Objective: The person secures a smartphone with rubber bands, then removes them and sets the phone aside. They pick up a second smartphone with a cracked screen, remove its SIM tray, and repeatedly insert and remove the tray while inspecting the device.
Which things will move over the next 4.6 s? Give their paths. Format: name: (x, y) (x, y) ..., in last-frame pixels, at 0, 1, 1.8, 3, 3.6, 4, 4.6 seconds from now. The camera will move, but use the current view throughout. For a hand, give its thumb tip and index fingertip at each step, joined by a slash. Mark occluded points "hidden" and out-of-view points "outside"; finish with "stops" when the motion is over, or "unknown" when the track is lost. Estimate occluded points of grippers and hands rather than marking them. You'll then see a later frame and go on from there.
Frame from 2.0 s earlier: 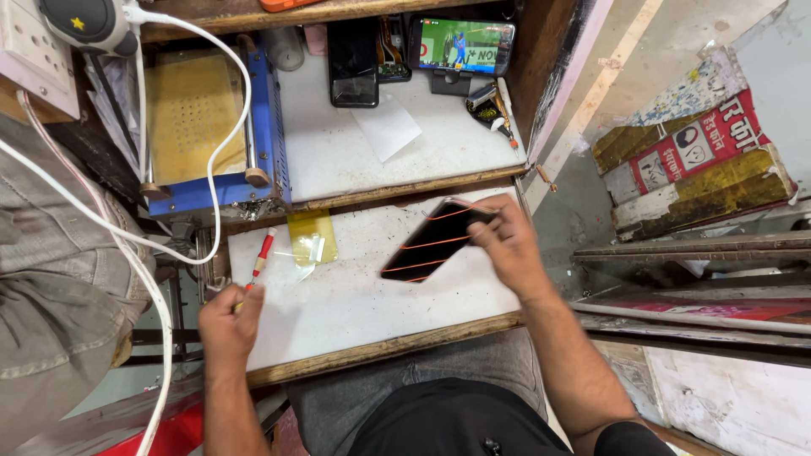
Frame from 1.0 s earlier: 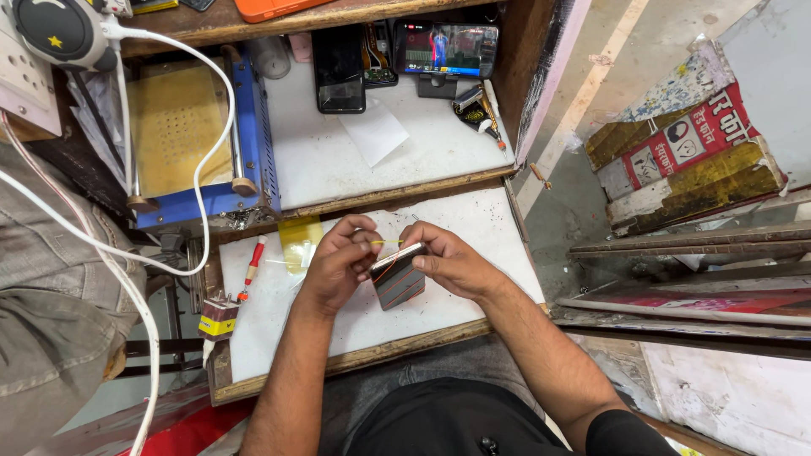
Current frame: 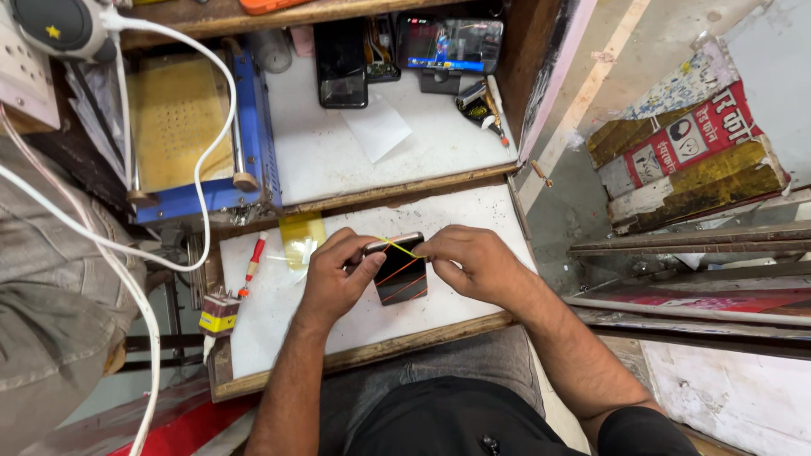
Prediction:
orange-backed smartphone: (399, 270) (413, 261) (420, 262) (403, 265) (410, 235) (396, 251) (410, 229)
yellow rubber band: (398, 247) (370, 239) (416, 230) (395, 254) (395, 233) (399, 235) (409, 221)
left hand: (385, 257)/(382, 244) (308, 260)/(304, 256) (383, 231)/(383, 248) (404, 295)/(402, 273) (416, 292)/(391, 286) (412, 294)/(404, 277) (387, 271)/(389, 266)
right hand: (436, 261)/(417, 251) (428, 240)/(423, 228) (443, 237)/(438, 228) (404, 245)/(391, 230) (415, 225)/(426, 219) (416, 239)/(410, 203) (410, 234)/(410, 212)

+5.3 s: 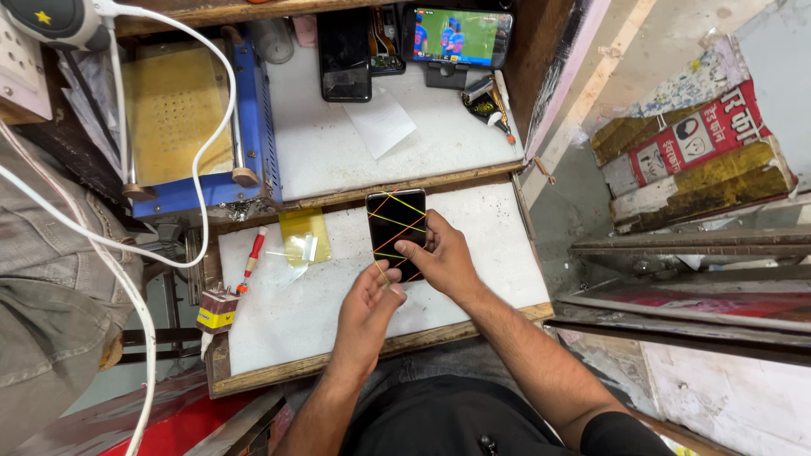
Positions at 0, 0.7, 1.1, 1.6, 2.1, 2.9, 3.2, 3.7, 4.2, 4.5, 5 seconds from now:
orange-backed smartphone: (398, 234) (379, 236) (380, 237) (379, 238) (375, 235) (377, 243) (377, 245) (378, 248) (381, 247) (375, 249) (367, 251)
yellow rubber band: (394, 232) (377, 231) (379, 226) (379, 227) (375, 225) (374, 229) (372, 229) (376, 235) (381, 226) (372, 236) (365, 241)
left hand: (397, 287)/(390, 262) (369, 266)/(373, 248) (379, 264)/(363, 238) (371, 262)/(363, 242) (369, 259)/(365, 239) (376, 234)/(345, 195) (383, 248)/(340, 195) (369, 248)/(342, 197) (372, 249)/(347, 197) (367, 246)/(347, 207) (355, 241)/(344, 208)
right hand: (399, 244)/(407, 229) (413, 235)/(398, 222) (404, 252)/(398, 243) (412, 235)/(410, 211) (410, 232)/(399, 227) (401, 231)/(392, 203) (388, 229)/(385, 219) (399, 229)/(385, 215) (364, 239)/(379, 212) (390, 244)/(385, 235) (396, 243)/(384, 238)

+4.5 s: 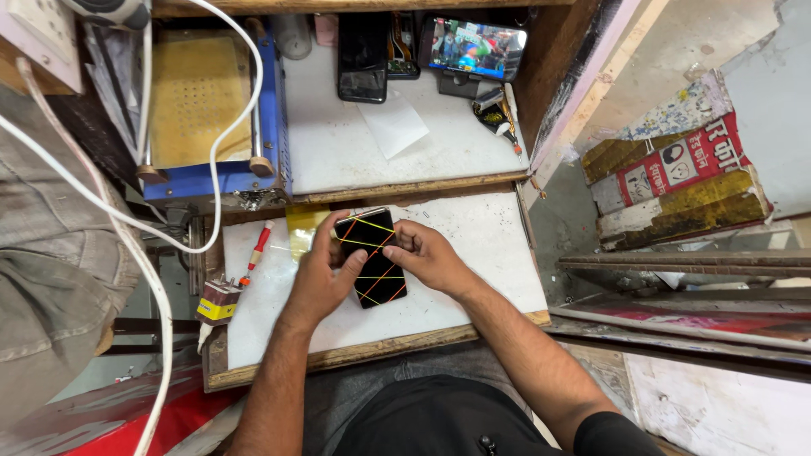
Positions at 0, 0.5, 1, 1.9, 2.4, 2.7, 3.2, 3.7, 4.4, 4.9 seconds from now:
orange-backed smartphone: (371, 257) (364, 259) (360, 257) (375, 258) (388, 254) (390, 248) (425, 252) (393, 252) (349, 264) (382, 254)
yellow rubber band: (369, 244) (362, 249) (356, 247) (374, 247) (392, 237) (389, 230) (424, 253) (393, 242) (350, 263) (382, 244)
left hand: (364, 253)/(347, 214) (352, 247)/(344, 214) (351, 253)/(318, 210) (355, 277)/(353, 241) (377, 276)/(366, 235) (377, 266)/(368, 236) (394, 250)/(393, 237) (372, 262)/(373, 242) (349, 260)/(390, 252) (374, 273)/(354, 231)
right hand: (387, 253)/(382, 244) (392, 252)/(380, 247) (391, 258)/(378, 240) (405, 242)/(396, 221) (419, 227)/(417, 228) (409, 237)/(409, 202) (423, 222)/(398, 234) (427, 229)/(405, 208) (399, 252)/(396, 213) (410, 237)/(390, 219)

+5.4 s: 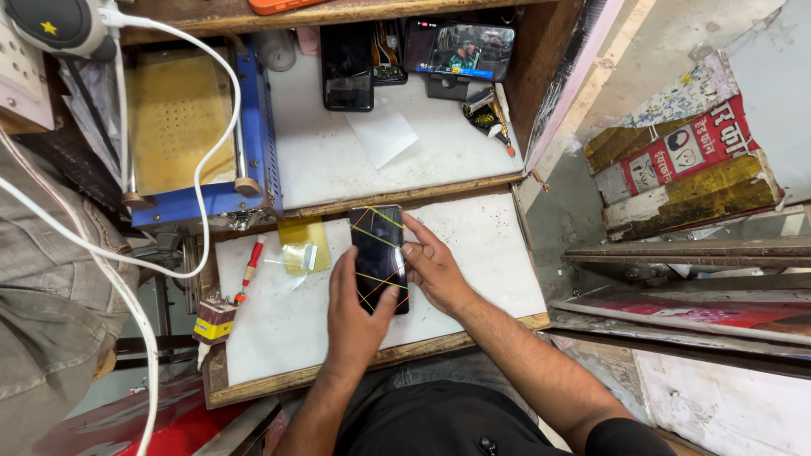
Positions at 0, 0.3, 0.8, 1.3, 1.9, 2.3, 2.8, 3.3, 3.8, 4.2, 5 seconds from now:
orange-backed smartphone: (379, 260) (379, 241) (307, 136) (299, 114) (299, 128) stops
yellow rubber band: (378, 247) (381, 229) (307, 118) (299, 88) (299, 120) stops
black smartphone: hidden hidden hidden hidden hidden hidden hidden (382, 244) (386, 257) (374, 260) (386, 225)
left hand: (393, 291)/(351, 250) (398, 287)/(370, 239) (340, 162)/(320, 133) (337, 113)/(314, 98) (237, 8)/(210, 3) (224, 0)/outside (242, 64)/(181, 28) (383, 293)/(358, 246) (375, 283)/(364, 259) (339, 262)/(343, 243) (289, 58)/(248, 18)
right hand: (406, 248)/(400, 217) (408, 242)/(397, 212) (402, 244)/(392, 219) (396, 249)/(384, 232) (391, 258)/(378, 240) (391, 259)/(378, 245) (388, 260)/(373, 251) (411, 240)/(394, 224) (418, 235)/(404, 228) (409, 244)/(392, 228) (398, 245)/(386, 229)

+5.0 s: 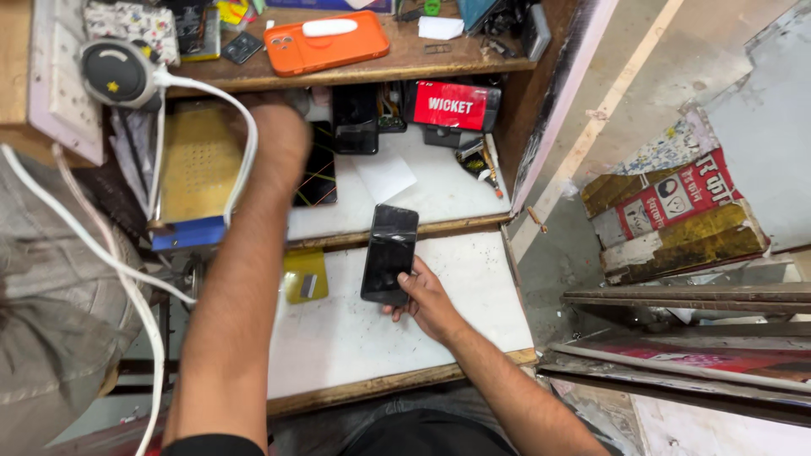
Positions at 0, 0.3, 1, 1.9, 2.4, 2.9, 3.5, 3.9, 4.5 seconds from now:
black smartphone: (389, 255) (384, 262) (382, 259) (346, 227) hidden hidden hidden hidden hidden
smartphone with shattered screen: hidden hidden (284, 139) (407, 254) (388, 263) (382, 270) (383, 268) (372, 278) (363, 310)
orange rubber band: hidden hidden (289, 135) (413, 256) (392, 265) (387, 271) (387, 270) (375, 279) (360, 308)
left hand: (309, 105)/(276, 72) (248, 64)/(213, 49) (266, 131)/(260, 142) (343, 246)/(339, 243) (258, 67)/(208, 41) outside (162, 45)/outside (371, 262)/(375, 246) (360, 276)/(384, 279)
right hand: (400, 274)/(390, 259) (394, 280)/(387, 262) (394, 277)/(397, 243) (410, 279)/(392, 260) (391, 281)/(374, 269) (385, 287)/(371, 279) (385, 284)/(370, 277) (385, 290)/(366, 279) (374, 294)/(366, 296)

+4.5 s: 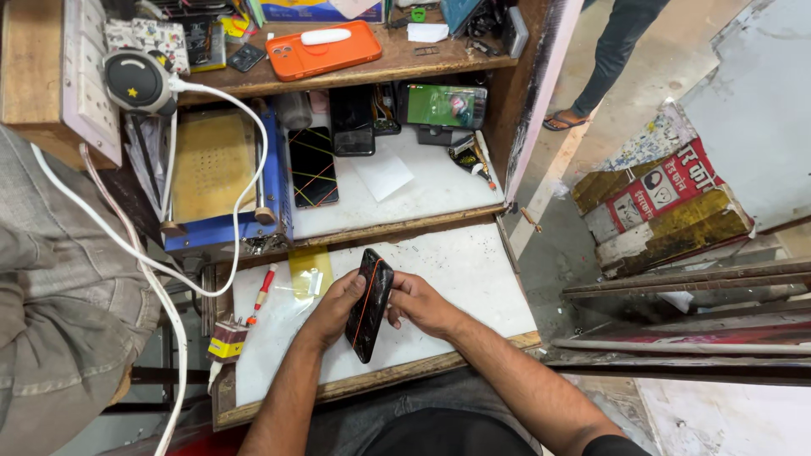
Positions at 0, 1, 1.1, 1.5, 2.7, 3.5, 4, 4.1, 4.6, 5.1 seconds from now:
smartphone with shattered screen: (369, 305) (373, 292) (374, 293) (375, 292) (396, 297) (385, 304) (372, 314) (372, 314) (390, 301) (390, 302)
orange rubber band: (366, 301) (433, 203) (434, 207) (442, 261) stops
left hand: (364, 271)/(387, 275) (364, 266)/(375, 263) (365, 266)/(376, 263) (366, 266)/(375, 263) (401, 316)/(371, 270) (377, 323)/(372, 306) (269, 252)/(258, 248) (267, 252)/(260, 249) (390, 293)/(389, 273) (395, 293)/(405, 280)
right hand: (378, 290)/(370, 293) (432, 199)/(429, 191) (436, 206)/(433, 195) (446, 190)/(433, 180) (423, 280)/(408, 277) (416, 297)/(410, 286) (407, 302)/(403, 294) stops

